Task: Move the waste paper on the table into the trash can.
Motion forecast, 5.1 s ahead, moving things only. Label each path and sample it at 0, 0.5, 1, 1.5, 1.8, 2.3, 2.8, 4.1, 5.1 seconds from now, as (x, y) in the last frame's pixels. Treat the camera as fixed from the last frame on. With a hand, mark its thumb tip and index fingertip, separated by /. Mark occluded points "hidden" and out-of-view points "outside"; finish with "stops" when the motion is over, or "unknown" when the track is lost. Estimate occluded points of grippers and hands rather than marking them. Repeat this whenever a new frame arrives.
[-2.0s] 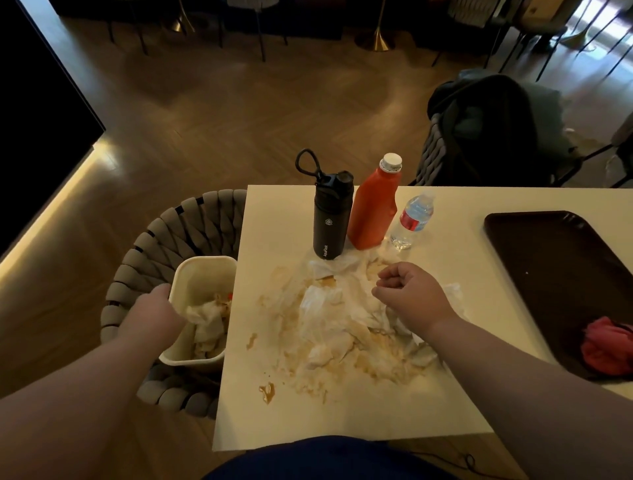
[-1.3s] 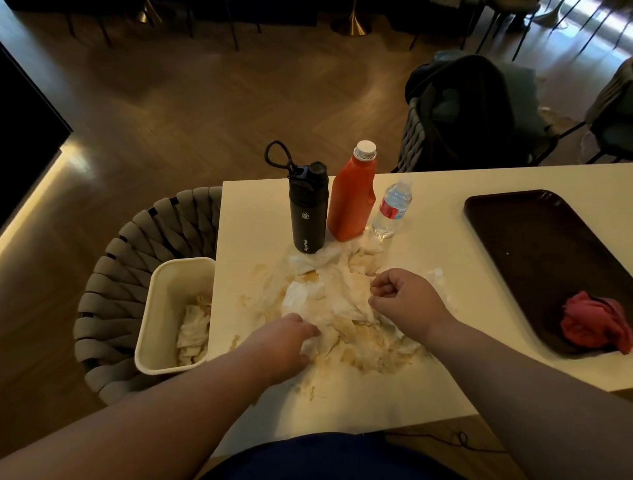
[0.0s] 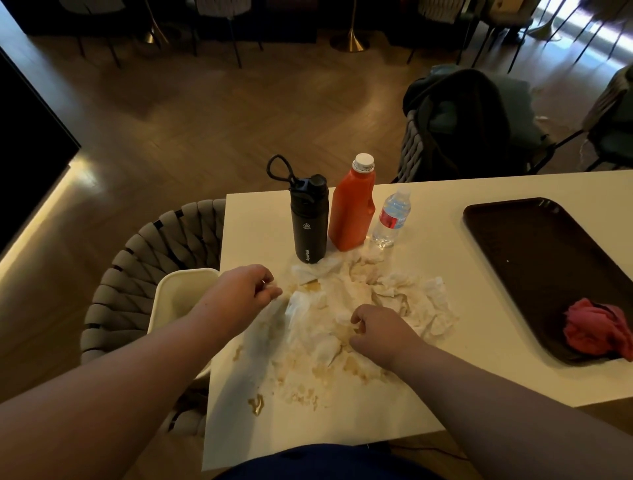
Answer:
small tissue scrap: (269, 288) (269, 291) (249, 288) (230, 285) (187, 279) (176, 314) hidden hidden hidden
crumpled white tissue: hidden (347, 341) (346, 330) (324, 293) (301, 272) (291, 273) (283, 278) (204, 314) (204, 314)
left hand: (279, 285)/(272, 281) (278, 290)/(274, 287) (262, 294)/(273, 289) (242, 280)/(244, 275) (193, 279)/(194, 266) (173, 309)/(156, 274) (271, 304)/(265, 259) (188, 328)/(171, 282) (348, 306)/(350, 275)
right hand: (354, 337)/(351, 319) (359, 338)/(351, 331) (350, 326)/(348, 329) (342, 291)/(333, 287) (315, 270)/(306, 263) (298, 273)/(290, 258) (285, 282)/(284, 259) (324, 287)/(327, 268) (403, 331)/(413, 307)

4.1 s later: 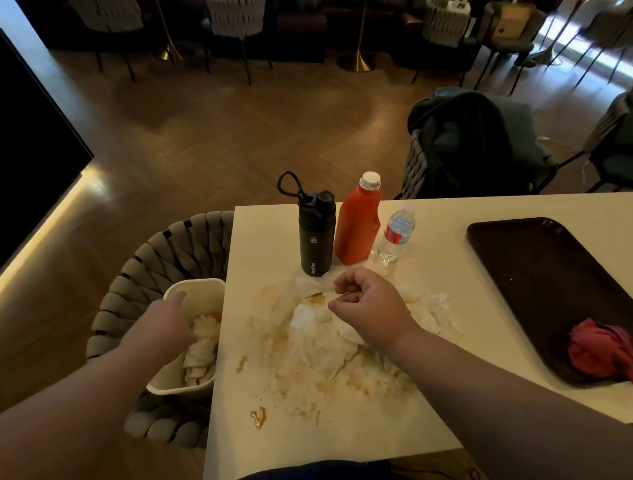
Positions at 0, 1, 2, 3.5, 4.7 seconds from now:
crumpled white tissue: hidden (421, 337) (412, 290) (275, 293) (308, 278)
white tissue sheet: hidden hidden hidden (392, 318) (356, 276)
left hand: (195, 337)/(180, 291) (353, 320)/(356, 289) (363, 312)/(362, 276) (269, 289)/(274, 286) (303, 273)/(306, 271)
right hand: (331, 301)/(334, 282) (408, 347)/(417, 323) (424, 286)/(425, 290) (394, 320)/(400, 326) (372, 266)/(367, 263)

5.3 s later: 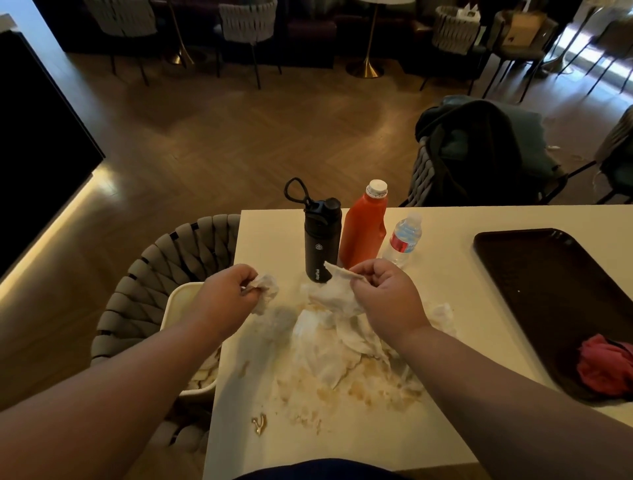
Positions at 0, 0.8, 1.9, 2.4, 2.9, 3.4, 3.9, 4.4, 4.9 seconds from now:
white tissue sheet: (338, 290) (299, 297) (188, 305) (203, 312) (217, 318) stops
twisted white tissue scrap: (443, 317) (443, 317) (443, 317) (443, 317) (443, 317) (443, 317) (456, 288) (389, 279) (352, 276)
left hand: (259, 286)/(261, 286) (275, 315)/(264, 264) (171, 314)/(168, 300) (234, 320)/(217, 278) (348, 320)/(348, 290) (357, 324)/(357, 295) (356, 320)/(356, 290) (393, 316)/(395, 277) (346, 288)/(347, 285)
right hand: (356, 275)/(348, 272) (317, 280)/(311, 276) (339, 293)/(339, 280) (385, 298)/(380, 287) (451, 330)/(454, 315) (446, 335)/(457, 329) (453, 309)/(453, 315) (384, 292)/(381, 286) (421, 301)/(417, 295)

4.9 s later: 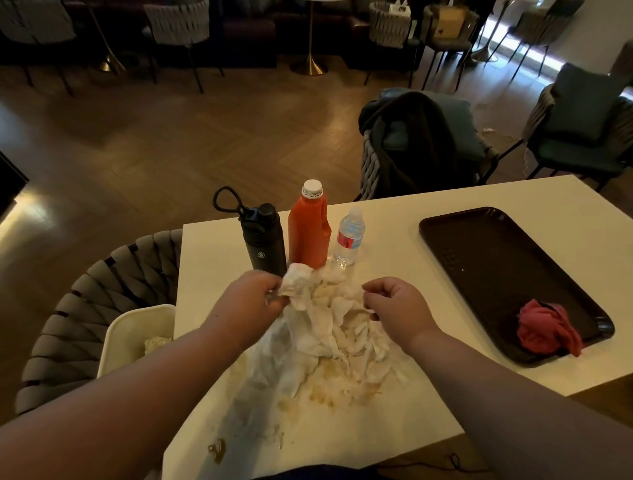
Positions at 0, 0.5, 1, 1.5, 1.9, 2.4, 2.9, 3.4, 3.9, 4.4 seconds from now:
twisted white tissue scrap: (295, 282) (217, 303) (210, 307) (188, 310) (135, 345) (120, 387) (120, 387) hidden hidden hidden
stained tissue strip: hidden (377, 332) (378, 326) (333, 292) (232, 318) (207, 333) (155, 333) (152, 353) stops
left hand: (290, 295)/(291, 291) (214, 313)/(208, 324) (208, 318)/(204, 325) (186, 324)/(188, 328) (120, 362)/(119, 348) (117, 380)/(93, 350) (86, 385)/(66, 358) (123, 362)/(115, 343) (217, 338)/(217, 326) (268, 358)/(273, 338)
right hand: (367, 296)/(363, 290) (369, 333)/(383, 326) (382, 326)/(377, 330) (330, 271)/(329, 273) (216, 305)/(210, 298) (179, 324)/(171, 317) (125, 333)/(131, 310) (202, 316)/(213, 292) (316, 311)/(315, 303) (343, 322)/(340, 318)

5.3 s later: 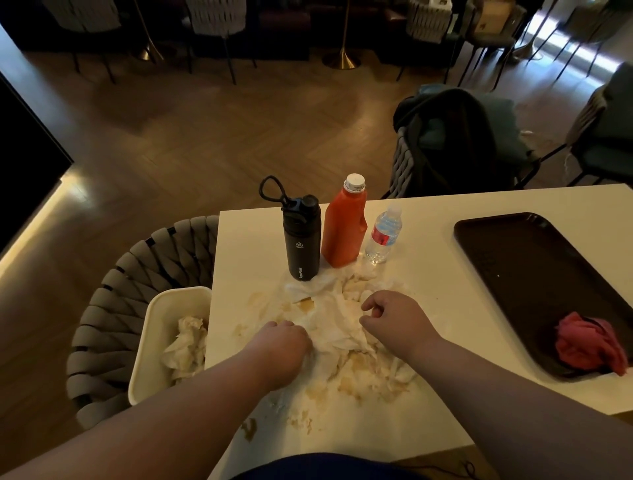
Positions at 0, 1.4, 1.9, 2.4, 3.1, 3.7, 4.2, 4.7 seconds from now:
folded white tissue wad: (289, 330) (289, 330) (289, 330) (305, 375) (254, 297) (178, 317) hidden hidden
large white tissue sheet: (315, 354) (321, 288) (344, 268) (362, 278) (337, 278) (295, 286) (259, 295) (205, 307)
left hand: (297, 350)/(308, 349) (305, 269)/(312, 266) (283, 298)/(285, 288) (305, 371)/(311, 358) (247, 298)/(245, 290) (158, 314)/(154, 300) (244, 312)/(228, 265) (200, 292)/(205, 285)
right hand: (365, 318)/(362, 312) (333, 282)/(332, 279) (365, 270)/(363, 276) (383, 280)/(381, 286) (357, 282)/(355, 286) (319, 285)/(316, 288) (283, 292)/(281, 295) (292, 298)/(291, 284)

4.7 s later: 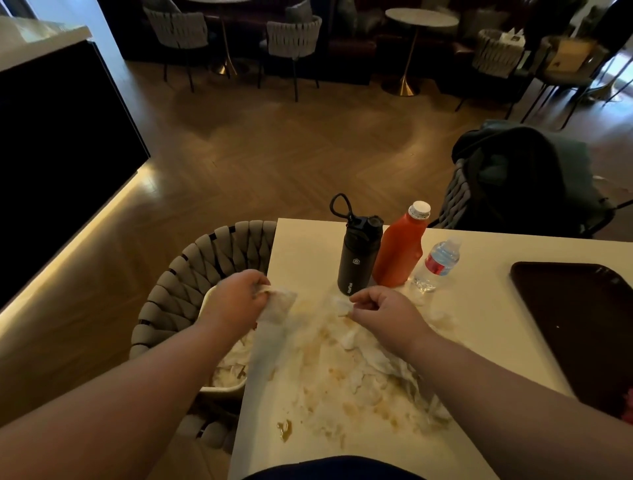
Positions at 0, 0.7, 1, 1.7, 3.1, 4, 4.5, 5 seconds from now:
large white tissue sheet: (276, 305) (249, 321) stops
folded white tissue strip: hidden hidden hidden (462, 366) (447, 340) (481, 362) (472, 362) (475, 371)
left hand: (265, 290)/(270, 284) (238, 322)/(229, 284) (281, 314)/(275, 285) (388, 344)/(394, 322) (395, 343)/(399, 319) (371, 336)/(379, 334) (375, 348)/(390, 343) (387, 337)/(396, 340)
right hand: (349, 311)/(349, 298) (389, 324)/(388, 317) (403, 325)/(401, 320) (468, 365)/(464, 356) (464, 333)/(458, 325) (499, 355)/(494, 347) (485, 354)/(481, 346) (490, 365)/(485, 357)

